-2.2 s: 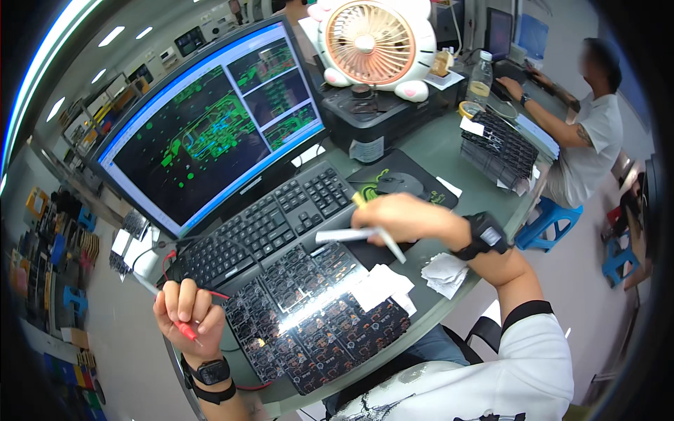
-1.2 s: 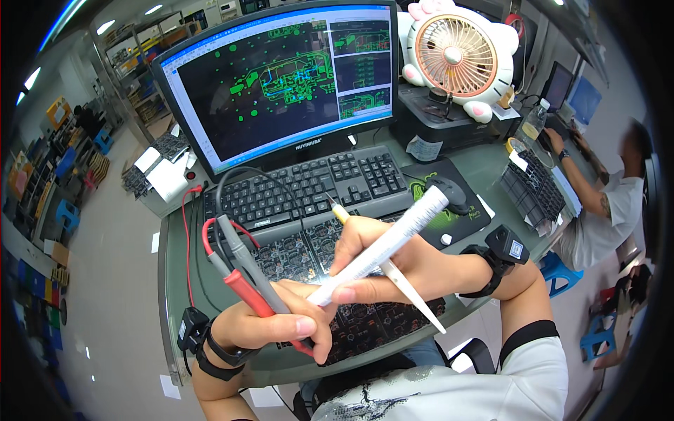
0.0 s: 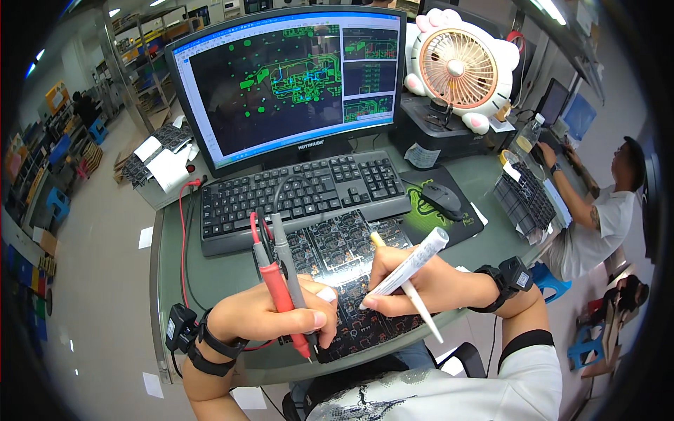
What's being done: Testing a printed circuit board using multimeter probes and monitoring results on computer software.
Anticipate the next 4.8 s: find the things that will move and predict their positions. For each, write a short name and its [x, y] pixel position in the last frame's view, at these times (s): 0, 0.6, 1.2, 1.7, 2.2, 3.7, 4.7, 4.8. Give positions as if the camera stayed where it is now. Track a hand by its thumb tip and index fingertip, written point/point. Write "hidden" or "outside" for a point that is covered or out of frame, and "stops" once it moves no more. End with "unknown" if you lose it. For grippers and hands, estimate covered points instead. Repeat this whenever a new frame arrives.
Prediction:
red multimeter probe: [283, 303] [271, 297] [237, 247] [233, 251] [210, 245] [291, 301] stops
grey multimeter probe: [291, 274] [278, 267] [233, 214] [217, 222] [197, 225] [285, 267] [294, 269] [295, 270]
white paint marker: [405, 269] [408, 257] [422, 220] [402, 196] [382, 173] [417, 279] [395, 227] [392, 232]
white craft knife with yellow collar: [409, 288] [414, 284] [432, 245] hidden hidden [419, 291] [424, 244] [418, 250]
black circuit board panel with white label: [342, 279] [342, 279] [335, 275] [348, 248] [360, 261] [372, 264] stops
left hand: [324, 318]/[319, 342] [313, 308]/[320, 334] [262, 243]/[279, 268] [230, 218]/[256, 259] [188, 201]/[226, 230] [330, 303]/[340, 330] [336, 309]/[341, 336] [336, 309]/[341, 336]
right hand: [368, 307]/[382, 292] [372, 299]/[386, 285] [384, 249]/[389, 241] [366, 175]/[358, 177] [346, 195]/[355, 178] [378, 300]/[394, 282] [380, 252]/[377, 247] [376, 260]/[372, 252]

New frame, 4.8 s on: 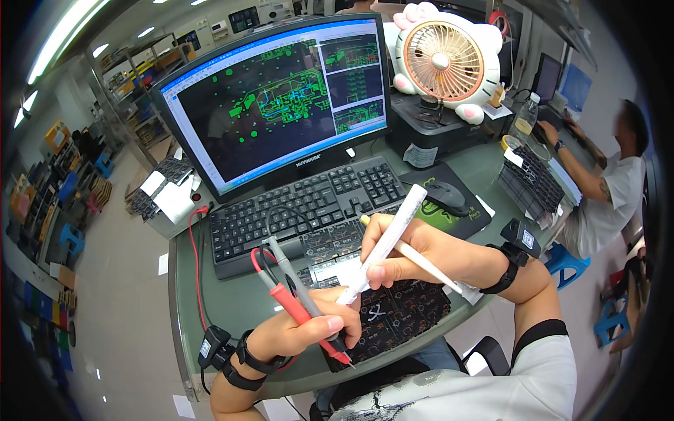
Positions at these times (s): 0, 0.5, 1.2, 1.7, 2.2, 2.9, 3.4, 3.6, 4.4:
red multimeter probe: [301, 316] [303, 321] [268, 306] [337, 288] [310, 333] [320, 330] [321, 329] [322, 329] [319, 324]
grey multimeter probe: [298, 286] [296, 291] [253, 280] [329, 256] [291, 305] [311, 302] [314, 299] [314, 299] [312, 292]
white paint marker: [386, 241] [377, 243] [430, 225] hidden hidden hidden hidden hidden hidden
white craft knife with yellow collar: [414, 256] [403, 268] [469, 235] [505, 213] [471, 280] [472, 304] [474, 302] [471, 301] [441, 213]
black circuit board panel with white label: [363, 279] [363, 279] [378, 234] [407, 241] [396, 256] [382, 264] [381, 265] [381, 264] [387, 266]
left hand: [337, 321]/[349, 344] [339, 322]/[355, 346] [282, 291]/[320, 327] [378, 282]/[380, 316] [361, 331]/[377, 343] [362, 327]/[376, 346] [366, 325]/[375, 344] [366, 325]/[375, 344] [360, 320]/[373, 344]
right hand: [372, 271]/[369, 262] [353, 283]/[363, 272] [424, 236]/[435, 230] [503, 204]/[440, 219] [438, 293]/[429, 284] [428, 308]/[441, 300] [429, 306]/[445, 296] [429, 306]/[443, 299] [410, 215]/[410, 201]

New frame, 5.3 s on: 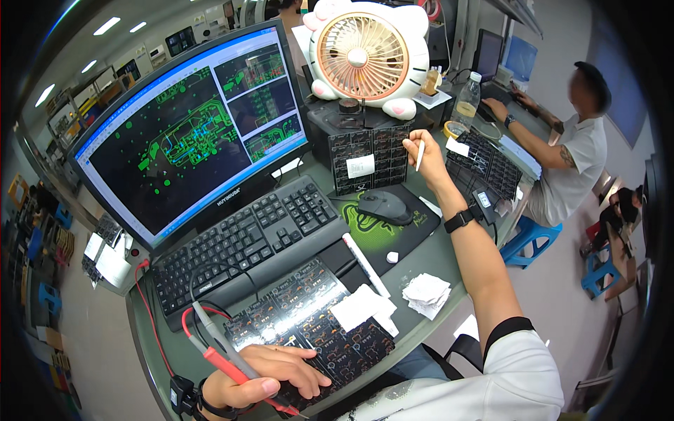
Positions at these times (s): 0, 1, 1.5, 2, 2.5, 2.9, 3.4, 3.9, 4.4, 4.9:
red multimeter probe: [242, 380] [243, 380] [184, 335] [210, 338] [211, 338] [210, 341] [216, 347] [211, 343] [128, 346] [247, 359]
grey multimeter probe: [232, 355] [238, 356] [175, 324] [210, 327] [211, 327] [209, 331] [213, 337] [210, 334] [119, 337] [225, 346]
white craft knife with yellow collar: [420, 155] [405, 179] [358, 260] [416, 350] [418, 352] [416, 354] [414, 355] [399, 362] [439, 320] [348, 210]
black circuit board panel with paper tag: [311, 326] [311, 326] [311, 341] [310, 339] [314, 343] [314, 342] [314, 340] [305, 338] [294, 342] [294, 342]
left hand: [276, 380]/[306, 397] [278, 390]/[304, 400] [164, 309]/[204, 303] [194, 317]/[231, 304] [194, 319]/[234, 312] [194, 322]/[230, 312] [198, 326]/[233, 314] [195, 326]/[228, 314] [111, 317]/[130, 317] [283, 346]/[297, 346]
right hand: [403, 141]/[408, 140] [388, 159]/[391, 147] [316, 254]/[307, 256] [389, 364]/[404, 338] [387, 361]/[403, 338] [386, 361]/[402, 338] [383, 358]/[394, 336] [375, 353]/[382, 333] [400, 340]/[401, 314] [319, 195]/[317, 194]

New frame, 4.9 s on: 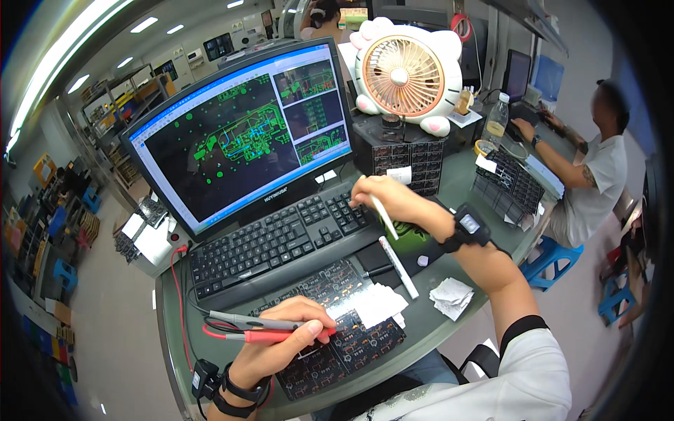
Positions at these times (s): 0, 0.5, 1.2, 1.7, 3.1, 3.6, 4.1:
red multimeter probe: [282, 336] [279, 334] [288, 332] [233, 307] [197, 300] [219, 327] [250, 302]
grey multimeter probe: [263, 322] [262, 322] [270, 318] [208, 295] [191, 292] [212, 312] [243, 275]
white craft knife with yellow collar: [382, 215] [373, 219] [372, 224] [384, 219] [398, 341] [423, 286] [381, 248]
black circuit board panel with paper tag: [332, 326] [332, 326] [332, 326] [332, 326] [318, 328] [263, 232] [332, 332]
left hand: [319, 325]/[331, 327] [317, 321]/[330, 325] [321, 319]/[335, 324] [238, 283]/[266, 291] [188, 281]/[215, 280] [198, 298]/[243, 295] [270, 291]/[300, 314]
right hand: [358, 199]/[355, 198] [353, 206]/[354, 202] [352, 209]/[353, 207] [365, 202]/[369, 197] [381, 356]/[363, 335] [355, 252]/[333, 232] [334, 251]/[328, 243]

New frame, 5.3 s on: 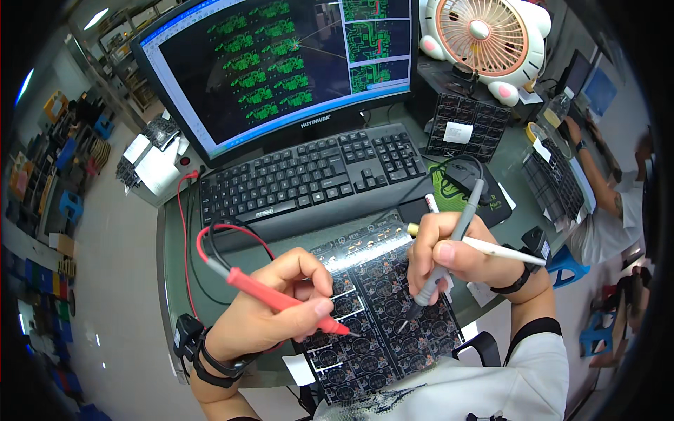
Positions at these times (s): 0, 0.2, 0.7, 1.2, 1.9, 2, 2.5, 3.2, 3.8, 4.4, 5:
red multimeter probe: [284, 302] [291, 309] [298, 309] [300, 308] [300, 310] [300, 311] [296, 309] [298, 310] stops
grey multimeter probe: [453, 244] [445, 277] [443, 284] [441, 286] [439, 284] [439, 283] [439, 282] [438, 284] [435, 282] [440, 282] [446, 280]
white craft knife with yellow collar: [479, 245] [464, 286] [451, 300] [450, 299] [446, 303] [445, 302] [447, 299] [444, 301] [442, 306] [446, 304] [452, 300]
left hand: [327, 301]/[322, 292] [338, 314]/[328, 295] [343, 314]/[326, 297] [346, 314]/[326, 298] stops
right hand: [425, 270]/[424, 263] [413, 319]/[416, 300] [401, 322]/[411, 304] [402, 324]/[412, 303] [396, 320]/[414, 302] [394, 320]/[415, 301] [398, 320]/[411, 300] [394, 320]/[412, 303] [391, 322]/[410, 302] [394, 319]/[410, 301] [403, 316]/[413, 300]

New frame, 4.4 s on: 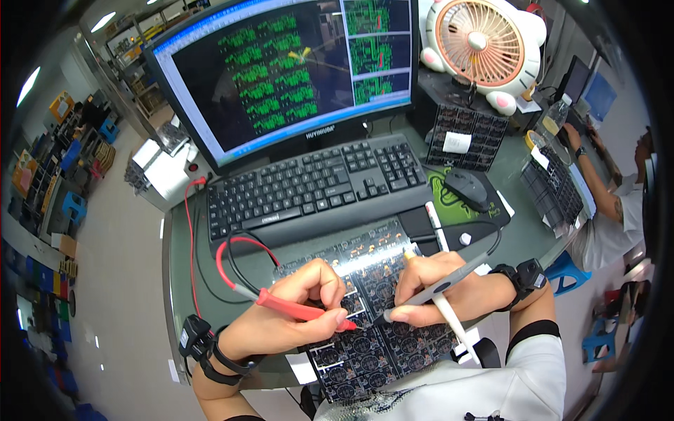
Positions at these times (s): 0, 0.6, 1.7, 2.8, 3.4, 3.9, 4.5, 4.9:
grey multimeter probe: [438, 286] [443, 285] [441, 290] [442, 293] [442, 293] [442, 294] [380, 267] [283, 286]
white craft knife with yellow collar: [443, 307] [450, 304] [445, 307] [444, 307] [443, 307] [443, 307] [400, 299] [466, 337]
left hand: [347, 317]/[326, 302] [348, 321]/[325, 308] [349, 315]/[321, 305] [345, 317]/[320, 307] [346, 319]/[321, 307] [347, 320]/[320, 308] [348, 318]/[356, 268] [352, 321]/[336, 308]
right hand: [394, 322]/[410, 305] [402, 319]/[413, 304] [396, 325]/[409, 308] [397, 327]/[410, 308] [397, 327]/[408, 310] [395, 328]/[409, 311] [359, 307]/[367, 273] [408, 349]/[395, 334]

